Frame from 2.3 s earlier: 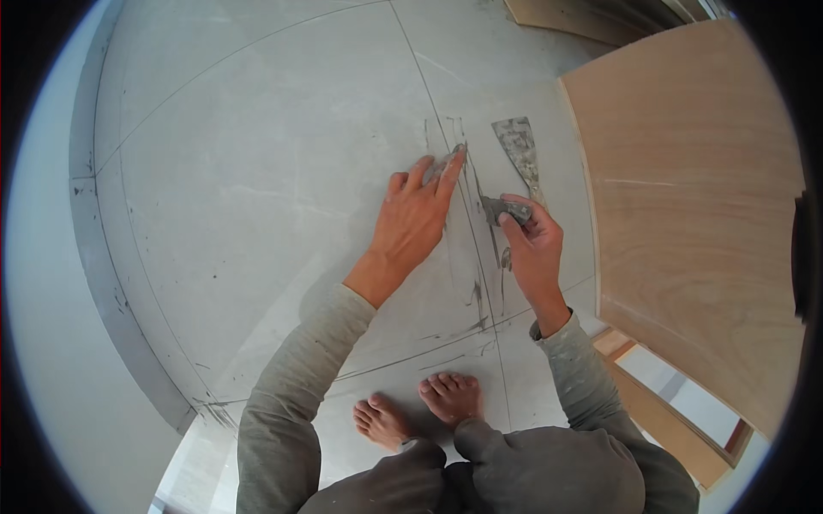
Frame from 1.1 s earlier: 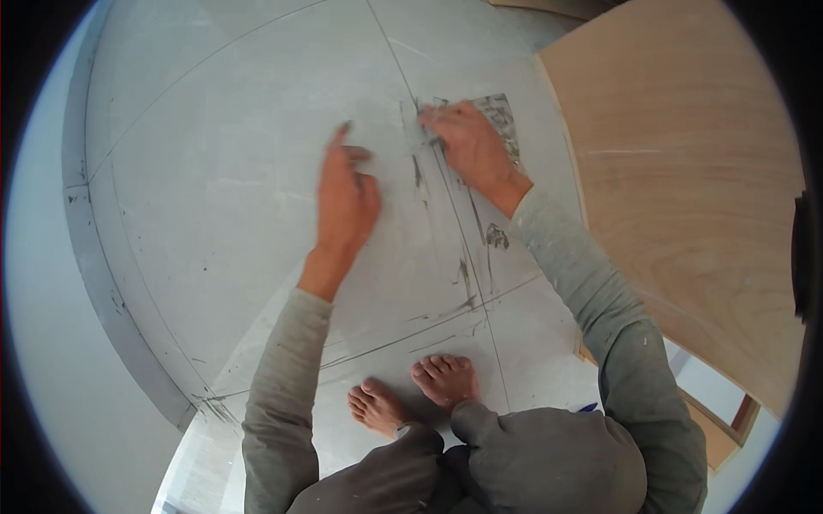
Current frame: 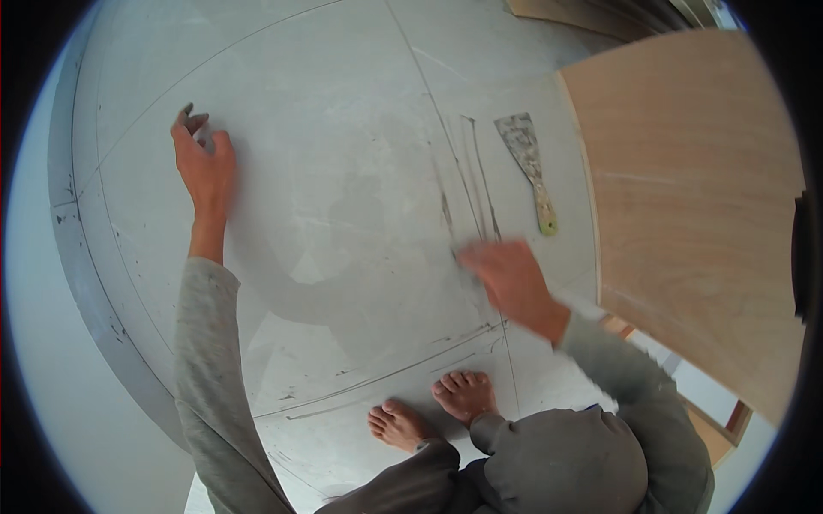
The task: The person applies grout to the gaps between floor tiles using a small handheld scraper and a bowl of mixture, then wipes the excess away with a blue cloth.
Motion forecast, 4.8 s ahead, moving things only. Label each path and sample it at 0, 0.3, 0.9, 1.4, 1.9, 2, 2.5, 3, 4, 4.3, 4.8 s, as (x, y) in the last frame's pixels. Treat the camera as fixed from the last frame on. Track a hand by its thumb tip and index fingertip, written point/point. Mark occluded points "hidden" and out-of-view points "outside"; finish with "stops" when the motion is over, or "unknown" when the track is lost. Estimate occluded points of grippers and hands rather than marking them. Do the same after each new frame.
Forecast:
small grey grout scraper: (464, 254) (442, 93) (410, 40) (467, 217) (389, 30) (394, 33) (423, 118) (382, 50) (420, 125) outside (407, 4)
left hand: (214, 136)/(190, 111) (220, 126)/(193, 104) (223, 128)/(203, 105) stops
right hand: (485, 277)/(460, 260) (468, 111)/(438, 89) (446, 52)/(413, 33) (494, 210)/(462, 196) (409, 35)/(390, 24) (417, 27)/(393, 16) (447, 103)/(416, 90) (403, 52)/(388, 33) (444, 125)/(423, 105) outside (421, 18)/(407, 5)

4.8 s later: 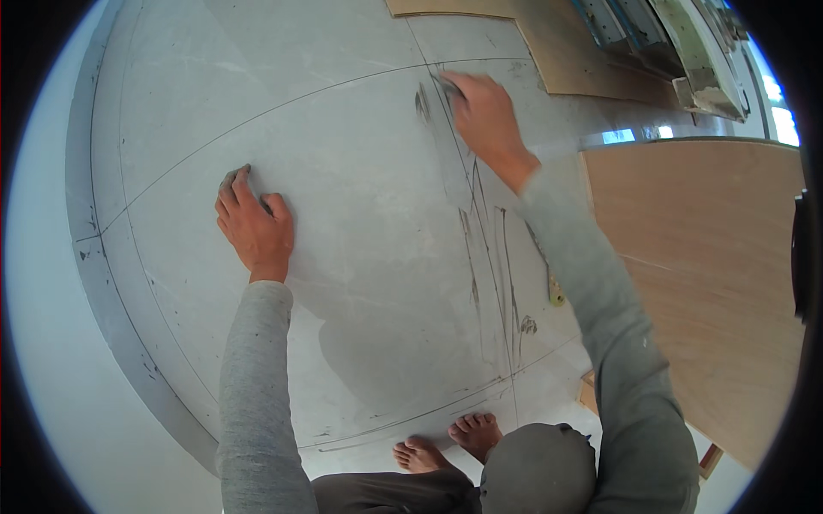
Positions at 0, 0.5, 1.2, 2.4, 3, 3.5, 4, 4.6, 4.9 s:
small grey grout scraper: (446, 84) (420, 57) (496, 306) (522, 342) (504, 384) (520, 393) (546, 351) (583, 327) (504, 373)
right hand: (459, 101)/(446, 84) (443, 67)/(423, 57) (509, 308)/(487, 293) (537, 353)/(525, 338) (517, 393)/(502, 381) (528, 402)/(520, 387) (559, 374)/(549, 358) (580, 346)/(585, 325) (516, 393)/(516, 371)

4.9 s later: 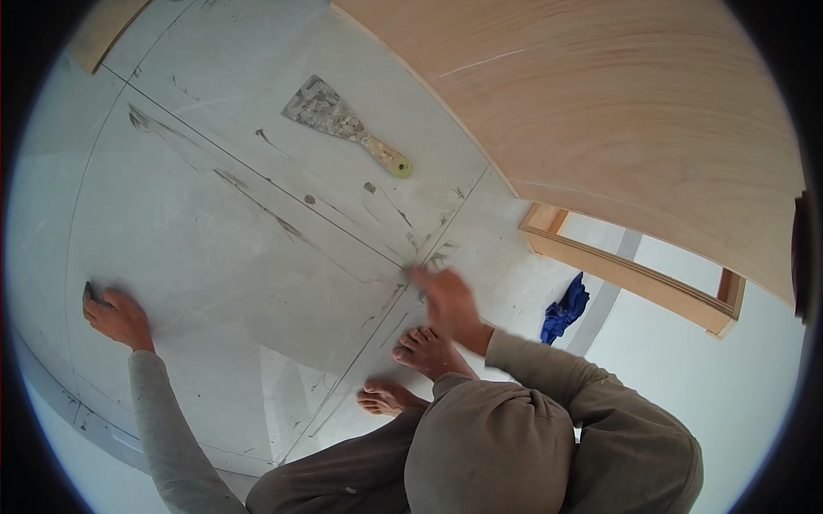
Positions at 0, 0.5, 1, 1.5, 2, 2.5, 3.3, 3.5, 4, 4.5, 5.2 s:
small grey grout scraper: (413, 275) (424, 258) (473, 226) (483, 180) (447, 233) (445, 230) (412, 276) (415, 262) (446, 210) (434, 294) (391, 265)
left hand: (101, 293)/(86, 288) (102, 293)/(86, 289) (101, 294)/(84, 290) (101, 290)/(86, 285) (93, 295)/(81, 291) (183, 356)/(163, 345) (217, 359)/(191, 356) stops
right hand: (442, 287)/(423, 266) (453, 266)/(436, 246) (480, 233)/(470, 211) (493, 211)/(482, 185) (474, 237)/(458, 221) (462, 248)/(445, 237) (436, 282)/(417, 278) (431, 277)/(414, 272) (456, 226)/(447, 209) (450, 299)/(434, 294) (422, 276)/(401, 275)

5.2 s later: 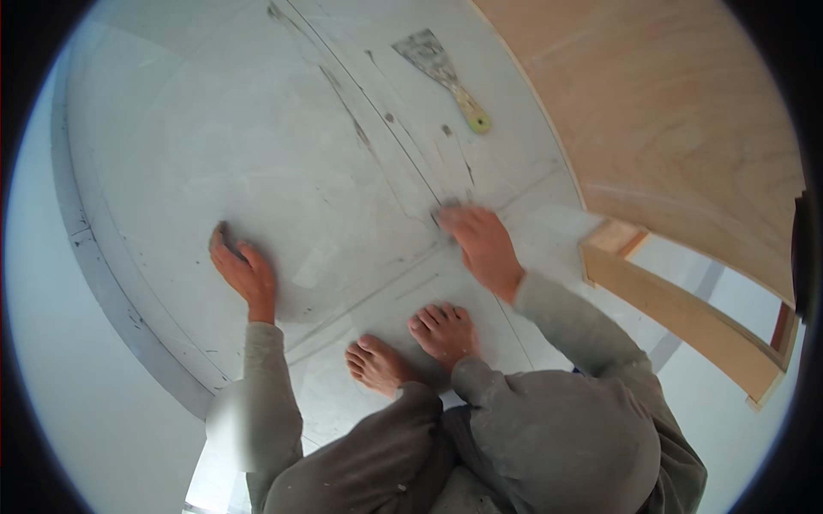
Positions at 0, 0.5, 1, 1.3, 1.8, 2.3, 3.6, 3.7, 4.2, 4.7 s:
small grey grout scraper: (445, 218) (326, 57) (360, 66) (428, 196) (273, 32) (244, 56) (269, 295) (271, 306) (239, 299) (245, 206)
round bowl of grout mixture: hidden hidden hidden hidden hidden hidden (387, 468) (377, 464) (246, 344) (249, 194)
left hand: (240, 242)/(220, 224) (235, 239)/(214, 220) (177, 125)/(168, 117) (183, 121)/(166, 116) (189, 129)/(173, 119) (201, 128)/(181, 118) (410, 469)/(408, 464) (404, 469)/(400, 466) (262, 381)/(241, 371) (240, 242)/(227, 230)
right hand: (471, 245)/(451, 230) (351, 66)/(330, 65) (396, 82)/(368, 76) (454, 183)/(418, 177) (297, 27)/(279, 28) (264, 34)/(247, 35) (270, 292)/(259, 286) (272, 306)/(262, 301) (247, 301)/(227, 291) (255, 200)/(243, 199)

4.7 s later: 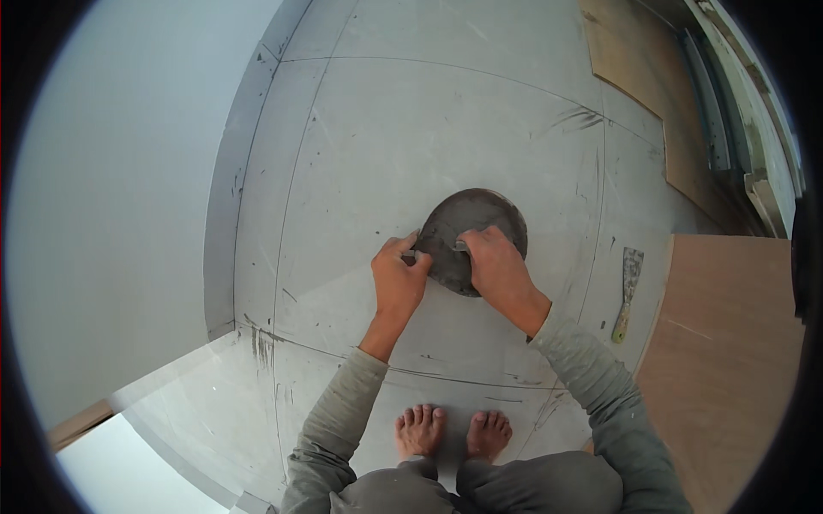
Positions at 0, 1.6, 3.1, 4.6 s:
small grey grout scraper: (462, 244) (439, 59) (536, 127) (494, 221)
left hand: (419, 255)/(413, 232) (403, 155)/(385, 128) (400, 153)/(383, 129) (423, 183)/(420, 164)
right hand: (474, 250)/(465, 238) (452, 63)/(437, 60) (546, 135)/(536, 120) (499, 232)/(493, 211)

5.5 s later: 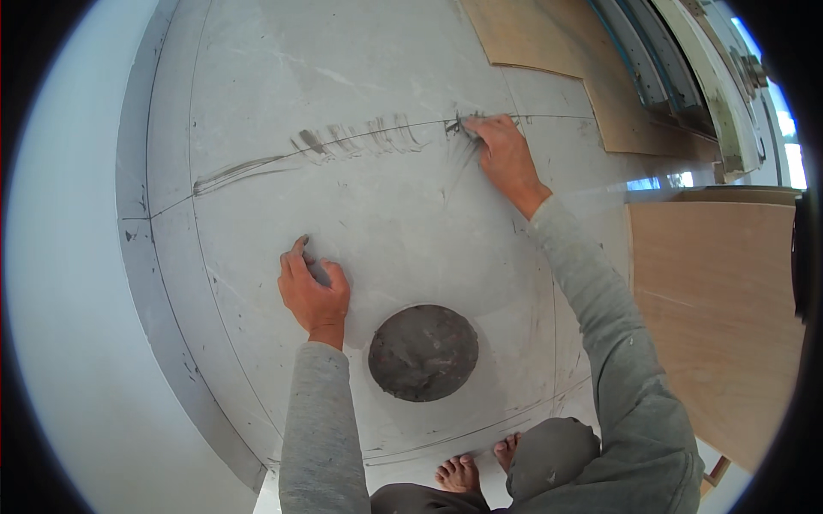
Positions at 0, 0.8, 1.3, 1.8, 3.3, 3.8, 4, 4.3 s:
small grey grout scraper: (468, 127) (513, 111) (476, 119) (442, 109) (429, 133) (444, 146) (474, 118) (341, 135)
right hand: (488, 140)/(470, 124) (512, 129)/(504, 112) (491, 127)/(487, 113) (445, 120)/(442, 115) (452, 142)/(432, 127) (456, 158)/(445, 137) (480, 131)/(476, 113) (351, 149)/(346, 135)

